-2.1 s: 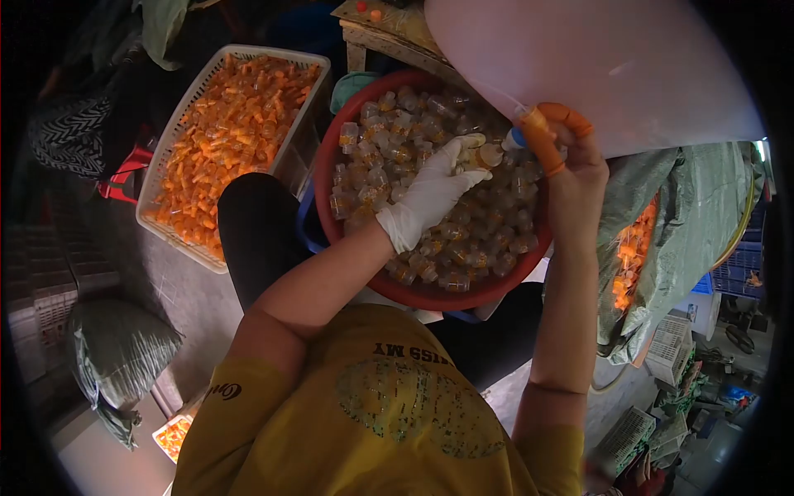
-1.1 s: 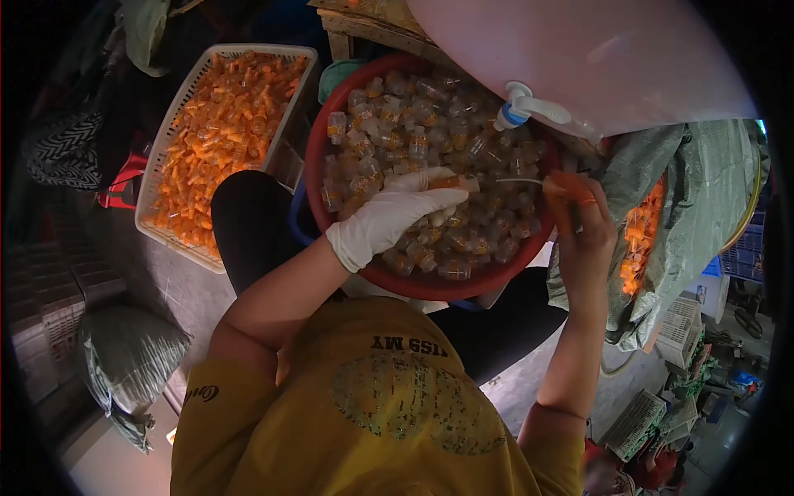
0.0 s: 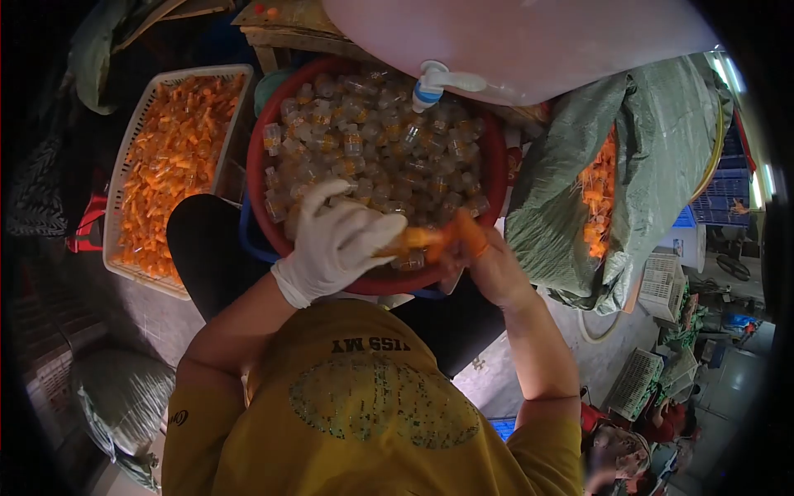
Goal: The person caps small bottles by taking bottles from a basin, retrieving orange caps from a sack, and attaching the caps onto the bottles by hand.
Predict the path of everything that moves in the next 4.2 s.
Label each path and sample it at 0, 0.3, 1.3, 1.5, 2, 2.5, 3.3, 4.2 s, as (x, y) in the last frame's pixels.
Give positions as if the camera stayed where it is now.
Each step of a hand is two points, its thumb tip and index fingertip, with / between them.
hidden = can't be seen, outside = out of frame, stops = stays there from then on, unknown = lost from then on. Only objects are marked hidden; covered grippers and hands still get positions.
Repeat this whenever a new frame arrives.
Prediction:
small clear bottle: hidden hidden (396, 128) (396, 124) (397, 124) (377, 153) (428, 236) (422, 244)
orange cap with tube: hidden hidden (500, 100) (427, 66) (434, 68) (473, 154) (463, 226) (458, 240)
left hand: (387, 240)/(401, 219) (233, 140)/(210, 120) (406, 148)/(401, 114) (404, 145)/(398, 111) (403, 143)/(397, 107) (388, 160)/(387, 150) (434, 218)/(443, 251) (421, 255)/(435, 216)
right hand: (461, 222)/(434, 252) (597, 200)/(601, 189) (491, 123)/(514, 83) (424, 80)/(436, 51) (438, 78)/(442, 55) (476, 167)/(472, 144) (468, 242)/(464, 218) (447, 258)/(443, 244)

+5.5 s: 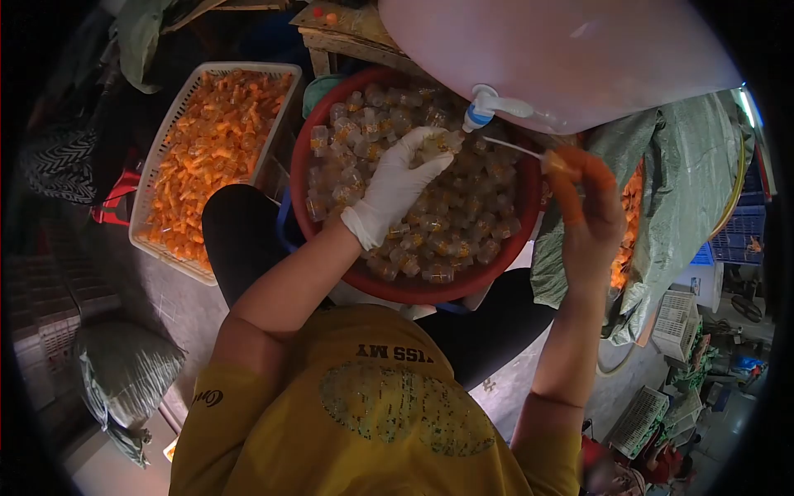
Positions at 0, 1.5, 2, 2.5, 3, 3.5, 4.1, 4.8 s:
small clear bottle: (440, 145) (445, 216) (468, 260) (468, 265) hidden hidden hidden hidden
orange cap with tube: (557, 164) (500, 212) (499, 259) (496, 266) hidden hidden hidden hidden
small clear bottle: hidden hidden hidden hidden hidden (430, 158) (443, 143) (445, 144)
orange cap with tube: hidden hidden hidden hidden hidden hidden (519, 81) (527, 98)
left hand: (450, 160)/(449, 137) (442, 206)/(455, 218) (466, 273)/(480, 239) (463, 277)/(472, 244) (255, 138)/(220, 116) (436, 170)/(424, 153) (451, 160)/(443, 123) (456, 161)/(445, 126)
right hand: (554, 175)/(568, 154) (503, 227)/(500, 204) (493, 268)/(487, 256) (485, 266)/(477, 263) (619, 235)/(621, 227) (622, 245)/(631, 241) (511, 91)/(525, 66) (523, 107)/(531, 83)

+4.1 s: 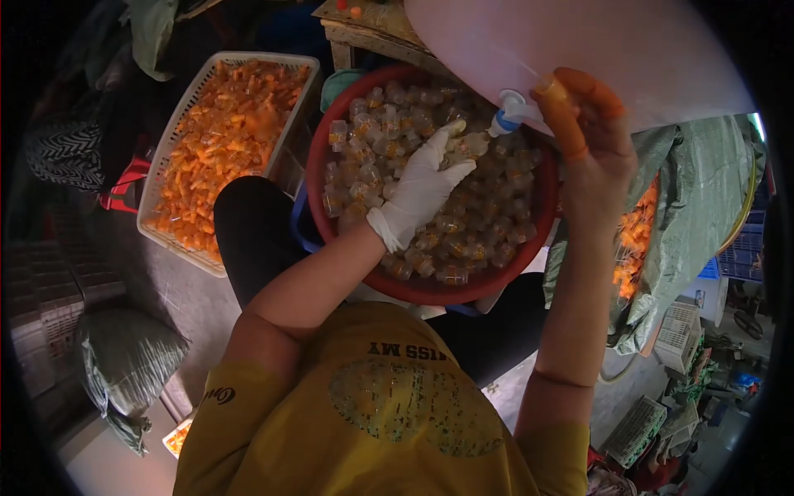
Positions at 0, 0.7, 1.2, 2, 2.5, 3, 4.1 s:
small clear bottle: (466, 146) (468, 146) (452, 202) (479, 249) (467, 243) (457, 261) hidden
orange cap with tube: (555, 93) (558, 109) (545, 200) (518, 252) (501, 249) (484, 264) hidden
left hand: (475, 164)/(468, 126) (479, 165)/(469, 129) (454, 200)/(458, 202) (495, 265)/(494, 256) (475, 259)/(482, 233) (440, 263)/(465, 240) (450, 173)/(446, 146)
right hand: (547, 102)/(561, 78) (554, 118)/(563, 94) (540, 218)/(542, 194) (515, 260)/(518, 241) (507, 256)/(507, 241) (481, 280)/(477, 262) (629, 213)/(635, 198)

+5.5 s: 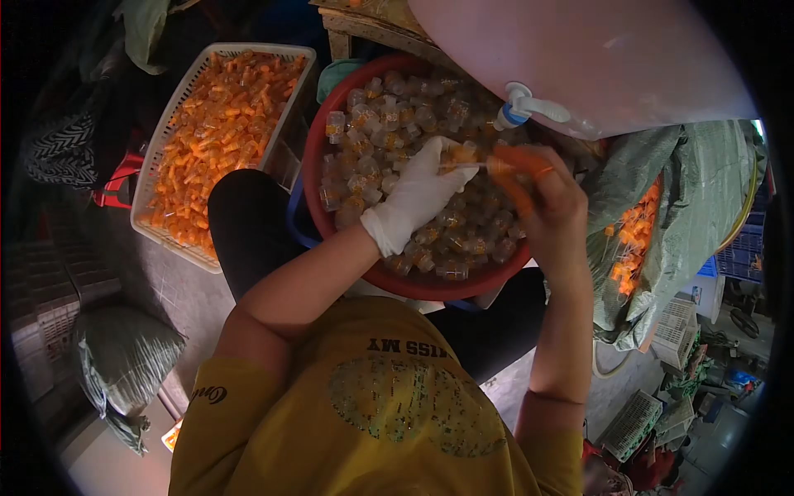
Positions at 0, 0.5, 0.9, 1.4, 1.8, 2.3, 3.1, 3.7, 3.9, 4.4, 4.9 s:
small clear bottle: (458, 156) (467, 245) (480, 243) (468, 274) hidden hidden hidden hidden hidden hidden hidden
orange cap with tube: (501, 165) (503, 240) (508, 246) (496, 279) hidden hidden hidden hidden hidden hidden hidden
orange cap with tube: hidden hidden hidden hidden hidden hidden (524, 96) (533, 95) (537, 97) (595, 77) (565, 125)
left hand: (476, 171)/(464, 151) (473, 232)/(483, 255) (473, 252)/(494, 222) (460, 276)/(481, 249) (306, 130)/(271, 90) (462, 201)/(452, 178) (471, 163)/(474, 135) (482, 160)/(480, 127) (481, 159)/(477, 126) (488, 163)/(479, 130) (485, 162)/(478, 138)
right hand: (506, 184)/(508, 156) (504, 256)/(503, 236) (501, 255)/(504, 250) (493, 282)/(477, 282) (632, 230)/(632, 222) (626, 245)/(635, 244) (520, 105)/(529, 81) (532, 105)/(537, 82) (536, 103)/(539, 81) (584, 93)/(597, 57) (550, 148)/(565, 110)

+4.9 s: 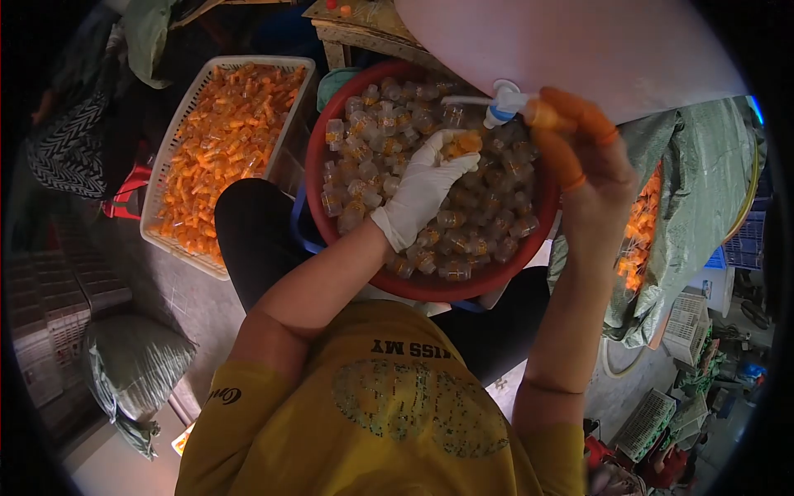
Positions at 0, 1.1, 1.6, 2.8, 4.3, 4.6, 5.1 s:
small clear bottle: (463, 145) (469, 252) hidden hidden hidden hidden hidden
orange cap with tube: (545, 114) (494, 253) hidden hidden hidden hidden hidden
small clear bottle: hidden hidden hidden (463, 139) (495, 251) (478, 239) (462, 240)
orange cap with tube: hidden hidden hidden (531, 93) (523, 251) (515, 244) (491, 242)
left hand: (478, 160)/(471, 137) (454, 247)/(479, 231) (408, 195)/(410, 175) (470, 154)/(469, 129) (483, 245)/(504, 231) (483, 253)/(489, 223) (467, 257)/(473, 221)
right hand: (532, 139)/(544, 99) (517, 236)/(486, 258) (624, 261)/(635, 258) (524, 102)/(529, 80) (524, 238)/(516, 262) (510, 244)/(512, 247) (509, 255)/(507, 236)

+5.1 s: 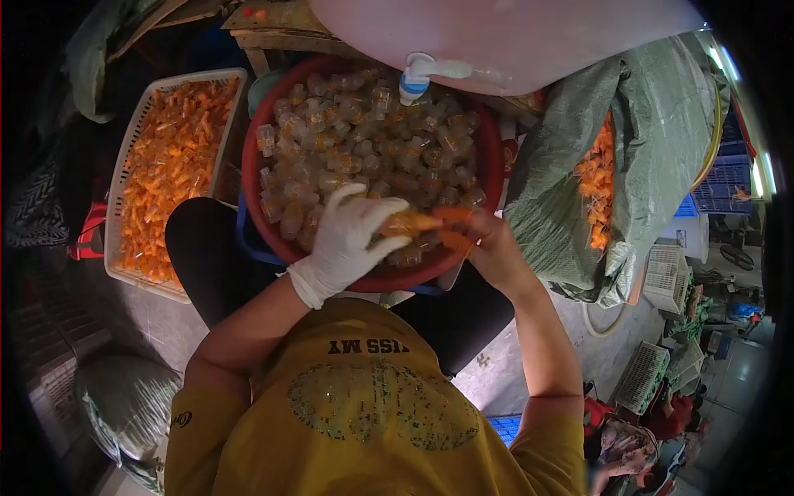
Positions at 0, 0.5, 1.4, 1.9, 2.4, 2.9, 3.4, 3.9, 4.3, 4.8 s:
small clear bottle: hidden hidden (385, 124) (390, 120) (385, 128) (400, 216) (417, 242) hidden hidden hidden
orange cap with tube: hidden hidden (459, 38) (424, 61) (431, 93) (436, 203) (448, 235) hidden hidden hidden
small clear bottle: hidden hidden hidden hidden hidden hidden hidden hidden (401, 156) (385, 121)
orange cap with tube: hidden hidden hidden hidden hidden hidden hidden hidden (602, 213) (466, 50)
left hand: (406, 241)/(405, 203) (389, 209)/(403, 189) (397, 138)/(392, 109) (398, 136)/(389, 102) (400, 139)/(390, 118) (401, 196)/(419, 222) (413, 236)/(424, 216) (263, 137)/(243, 110) (404, 160)/(400, 142) (395, 138)/(390, 104)
right hand: (451, 233)/(446, 213) (586, 181)/(591, 178) (448, 61)/(458, 25) (424, 67)/(425, 47) (427, 119)/(427, 81) (446, 218)/(435, 197) (472, 210)/(433, 241) (591, 198)/(591, 185) (593, 208)/(600, 199) (461, 72)/(468, 34)

